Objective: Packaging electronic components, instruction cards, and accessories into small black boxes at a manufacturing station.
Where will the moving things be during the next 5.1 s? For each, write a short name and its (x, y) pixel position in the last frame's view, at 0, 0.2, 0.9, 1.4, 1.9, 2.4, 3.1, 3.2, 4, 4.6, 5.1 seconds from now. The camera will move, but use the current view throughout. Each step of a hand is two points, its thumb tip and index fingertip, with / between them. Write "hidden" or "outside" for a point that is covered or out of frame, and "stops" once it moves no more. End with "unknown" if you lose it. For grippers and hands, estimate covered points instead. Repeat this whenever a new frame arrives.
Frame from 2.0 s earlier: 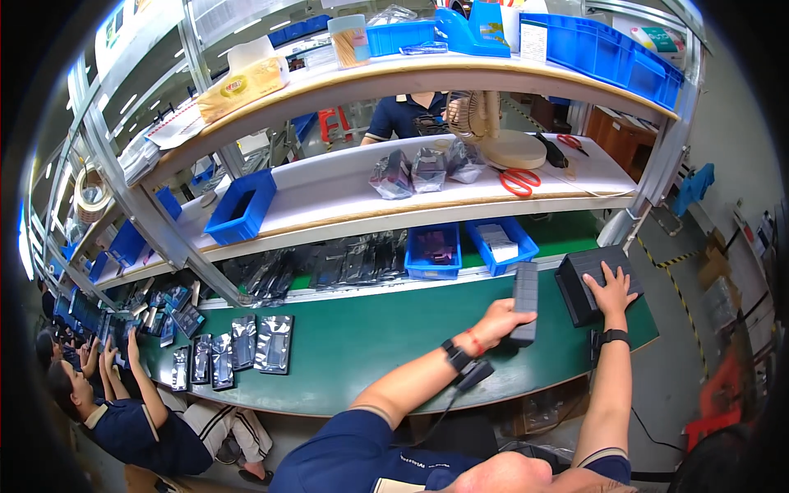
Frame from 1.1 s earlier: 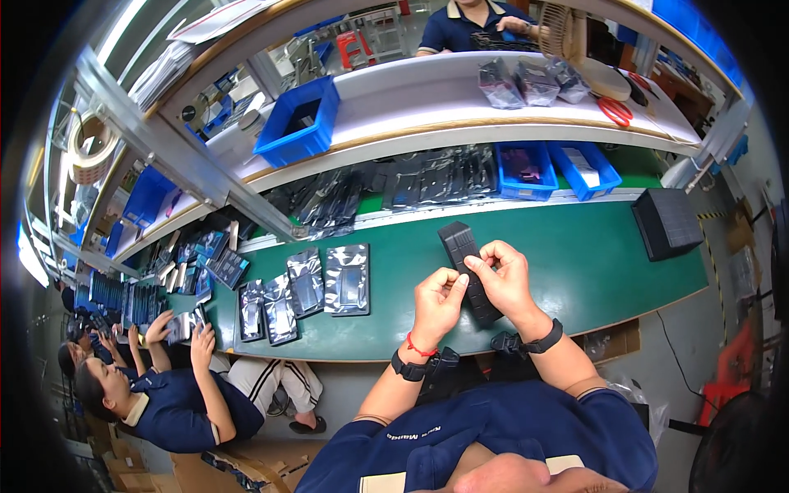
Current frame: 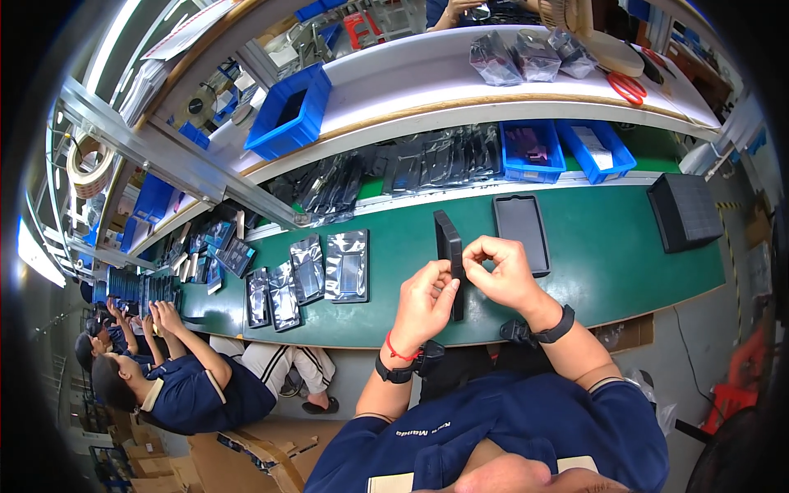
black plastic tray: (443, 261) (439, 262) (395, 248) (375, 259) (332, 271) stops
black plastic tray: (452, 261) (448, 262) (456, 259) (423, 258) (370, 267) stops
black plastic tray: hidden hidden hidden hidden (480, 261) (455, 259) (431, 267) stops
black plastic tray: hidden hidden hidden hidden hidden hidden (581, 256) (575, 253) (511, 252) stops
black plastic tray: hidden hidden hidden hidden hidden hidden hidden hidden (640, 277) (631, 273) (595, 256)
left hand: (455, 283)/(455, 271) (453, 276)/(452, 268) (415, 244)/(405, 235) (424, 279)/(404, 253) (514, 259)/(511, 259) (527, 249)/(517, 246) (592, 245)/(580, 258) (590, 244)/(578, 257) (639, 267)/(626, 274) (628, 301)/(629, 277) (584, 283)/(587, 254)
right hand: (467, 262)/(468, 261) (459, 270)/(464, 268) (480, 230)/(481, 234) (540, 233)/(546, 225) (519, 266)/(526, 263) (569, 252)/(570, 260) (611, 252)/(609, 257) (619, 251)/(617, 257) (655, 268)/(651, 274) (670, 273)/(672, 270) (603, 213)/(615, 191)

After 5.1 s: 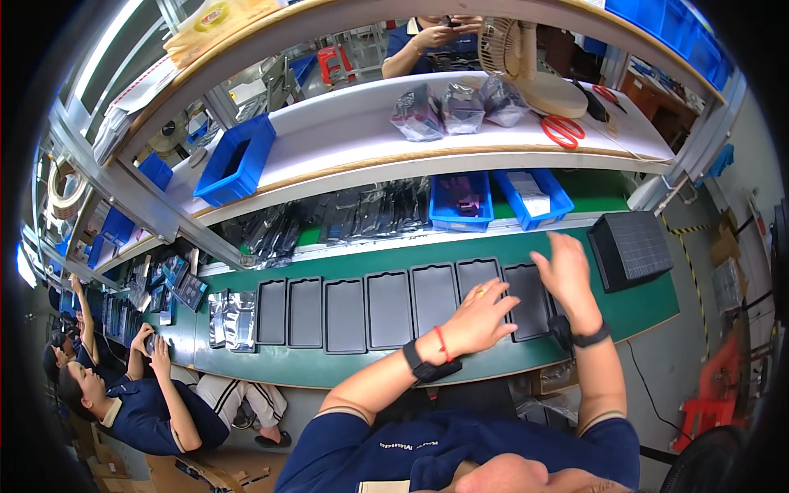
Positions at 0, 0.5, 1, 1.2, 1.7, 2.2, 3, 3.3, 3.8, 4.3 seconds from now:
black plastic tray: (592, 310) (583, 296) stops
pink and purple film piece: hidden hidden hidden hidden (312, 296) (266, 308) stops
pink and purple film piece: hidden hidden hidden hidden hidden hidden (320, 314) (345, 315) (342, 317) (339, 319)
left hand: (512, 329)/(516, 301) (393, 349)/(390, 336) (386, 332)/(386, 328) (387, 307)/(391, 301) (318, 322)/(325, 307) (274, 351)/(272, 346) (309, 327)/(314, 317) (319, 329)/(315, 320) (360, 319)/(358, 311) (408, 310)/(411, 306)
right hand: (535, 258)/(550, 236) (436, 163)/(442, 156) (476, 144)/(474, 144) (452, 201)/(450, 191) (329, 296)/(333, 290) (275, 309)/(280, 292) (329, 314)/(328, 305) (353, 295)/(349, 277) (386, 295)/(395, 286) (437, 291)/(451, 279)

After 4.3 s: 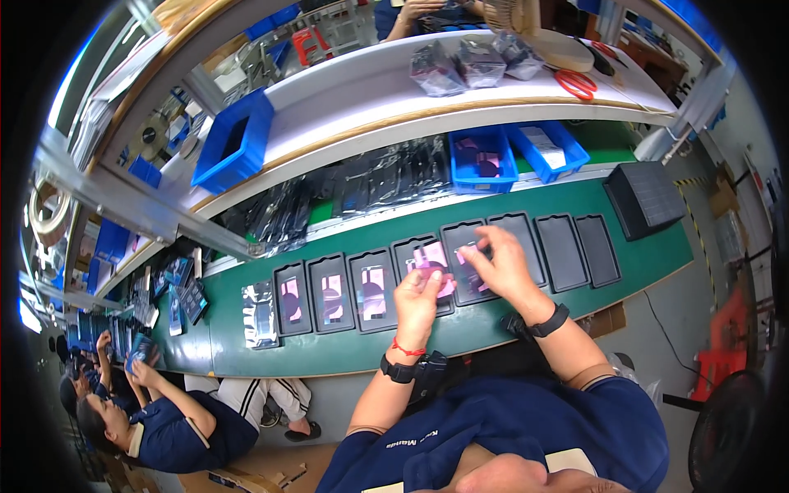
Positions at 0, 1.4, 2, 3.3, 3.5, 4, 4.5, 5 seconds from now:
black plastic tray: (517, 251) (517, 251) (517, 251) (517, 251) (517, 251) (496, 242) (484, 250) (484, 250)
black plastic tray: (597, 250) (597, 250) (597, 250) (597, 250) (604, 246) (571, 243) stops
pink and purple film piece: (471, 263) (447, 285) stops
pink and purple film piece: (432, 267) (501, 237) (501, 237) (501, 237) (501, 237) (493, 242) (482, 255) (482, 255)
pink and purple film piece: hidden hidden (565, 215) (536, 257) stops
pink and purple film piece: hidden hidden hidden (635, 243) (618, 238) (577, 244) stops
left hand: (440, 275)/(443, 271) (518, 311)/(513, 277) (543, 259)/(552, 252) (501, 182)/(502, 179) (440, 148)/(428, 132) (504, 298)/(503, 269) (491, 305)/(491, 275) (471, 296)/(468, 272)
right hand: (469, 252)/(481, 238) (498, 145)/(493, 136) (568, 206)/(565, 211) (623, 236)/(628, 228) (603, 243)/(615, 221) (576, 245)/(582, 232) (539, 136)/(539, 121) (525, 128)/(526, 113)

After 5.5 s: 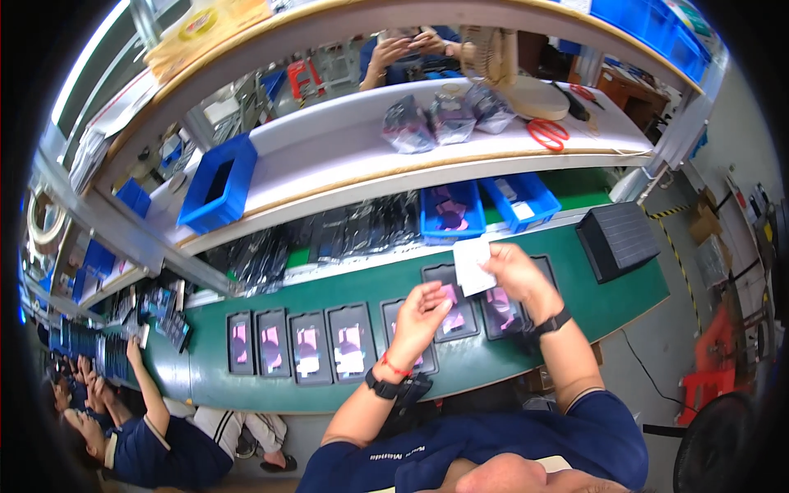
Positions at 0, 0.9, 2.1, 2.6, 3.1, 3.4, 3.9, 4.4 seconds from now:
white instruction card: hidden (279, 373) (242, 343) stops
white instruction card: hidden hidden (262, 379) (271, 359) (359, 348) (352, 351) stops
white instruction card: hidden hidden hidden hidden hidden hidden (519, 209) (468, 297)
left hand: (446, 303)/(441, 291) (284, 377)/(281, 364) (263, 379)/(258, 373) (269, 364)/(272, 360) (359, 353)/(347, 333) (355, 353)/(338, 333) (390, 335)/(387, 327) (405, 332)/(395, 312)
right hand: (477, 261)/(470, 256) (293, 364)/(287, 357) (275, 336)/(283, 326) (318, 333)/(322, 323) (512, 201)/(516, 201) (517, 216)/(528, 206) (520, 212)/(520, 201) (464, 295)/(469, 291)

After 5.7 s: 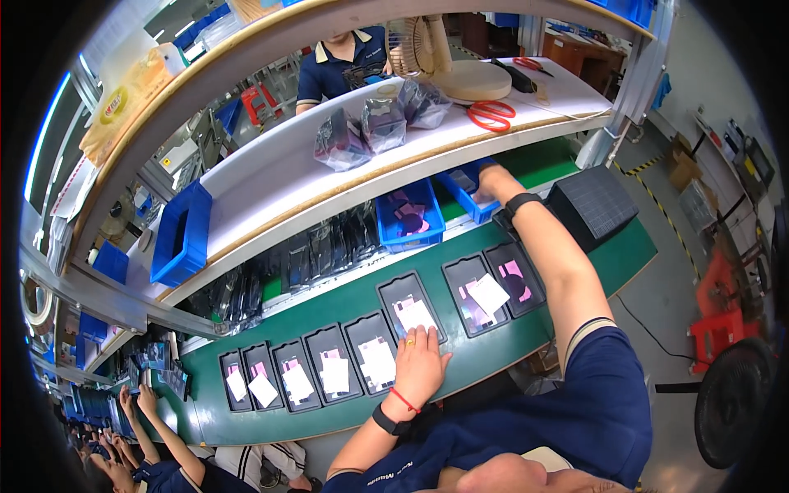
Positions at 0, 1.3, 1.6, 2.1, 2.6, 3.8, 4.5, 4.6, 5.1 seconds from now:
white instruction card: (488, 293) (484, 289) (464, 303) hidden hidden (439, 311) hidden hidden hidden
white instruction card: hidden (521, 271) (509, 282) stops
silver anti-static bag: hidden hidden hidden hidden (228, 313) (204, 398) hidden hidden hidden
silver anti-static bag: hidden hidden hidden hidden (277, 281) (237, 385) (242, 379) stops
silver anti-static bag: hidden hidden hidden hidden hidden (226, 309) (236, 310) (278, 359) (294, 383)
left hand: (447, 356)/(432, 329) (500, 340)/(496, 300) (483, 345)/(475, 310) (245, 318)/(234, 295) (232, 312)/(231, 299) (236, 335)/(231, 315) (243, 340)/(242, 329) (276, 375)/(273, 363) (283, 360)/(281, 348)
right hand: (478, 200)/(485, 186) (539, 292)/(519, 288) (534, 296)/(517, 297) (349, 308)/(324, 295) (310, 282)/(298, 273) (268, 359)/(263, 352) (323, 281)/(302, 267) (316, 287)/(293, 268) (312, 285)/(295, 268)

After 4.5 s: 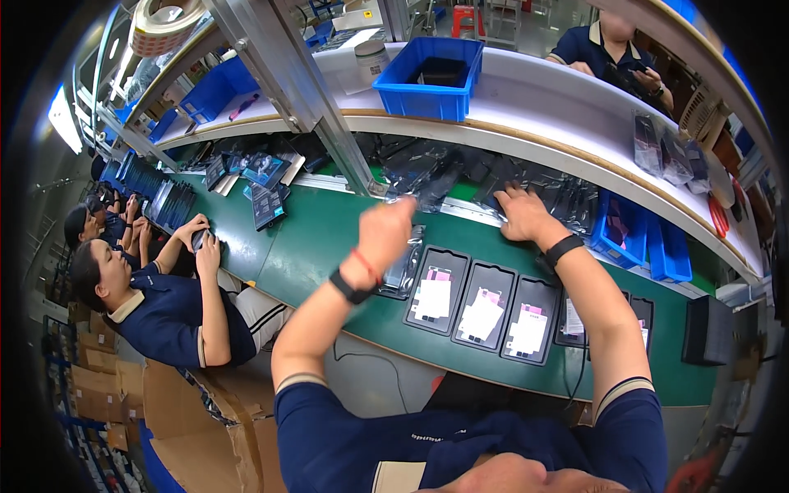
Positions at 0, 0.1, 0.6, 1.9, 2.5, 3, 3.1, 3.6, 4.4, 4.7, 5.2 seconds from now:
black plastic tray: (438, 291) (438, 291) (438, 291) (438, 291) (438, 291) (438, 291) (438, 291) (438, 291) (302, 272) (301, 241) (307, 243)
black plastic tray: (485, 307) (485, 307) (485, 307) (485, 307) (485, 307) (485, 307) (485, 307) (485, 307) (334, 277) (330, 251) (336, 255)
black plastic tray: (530, 320) (530, 320) (530, 320) (530, 320) (530, 320) (530, 320) (530, 320) (523, 314) (377, 280) (372, 264) (372, 264)
black plastic tray: (573, 313) (573, 313) (573, 313) (573, 313) (573, 313) (573, 313) (573, 313) (575, 305) (425, 255) stops
black plastic tray: (609, 325) (609, 325) (609, 325) (609, 325) (609, 325) (609, 326) (609, 326) (610, 327) (474, 269) stops
silver anti-static bag: (425, 187) (442, 265) (439, 297) (439, 297) (439, 297) (439, 297) (439, 297) (439, 297) (303, 269) (301, 238) (309, 241)
silver anti-static bag: hidden hidden (497, 181) (485, 304) (486, 310) (486, 310) (486, 310) (486, 310) (335, 274) (331, 248) (337, 253)
silver anti-static bag: hidden hidden hidden (518, 203) (538, 317) (538, 317) (538, 317) (526, 308) (377, 275) (372, 259) (372, 259)
silver anti-static bag: hidden hidden hidden hidden (421, 179) (428, 180) (465, 181) (577, 301) (426, 251) stops
silver anti-static bag: hidden hidden hidden hidden hidden (539, 197) (551, 206) (616, 322) (476, 263) stops
left hand: (404, 219)/(411, 208) (421, 277)/(428, 264) (430, 266)/(432, 252) (500, 366)/(494, 319) (397, 201)/(414, 169) (424, 188)/(428, 179) (462, 212)/(471, 199) (574, 357)/(572, 315) (356, 271)/(322, 250) (352, 251)/(324, 225) (412, 296)/(400, 252)
right hand: (509, 223)/(497, 197) (500, 223)/(488, 190) (497, 218)/(488, 192) (523, 235)/(509, 220) (528, 257)/(522, 235) (534, 220)/(530, 211) (566, 250)/(559, 231) (591, 365)/(601, 335) (453, 309)/(460, 277) (522, 214)/(524, 196) (512, 212)/(513, 210)

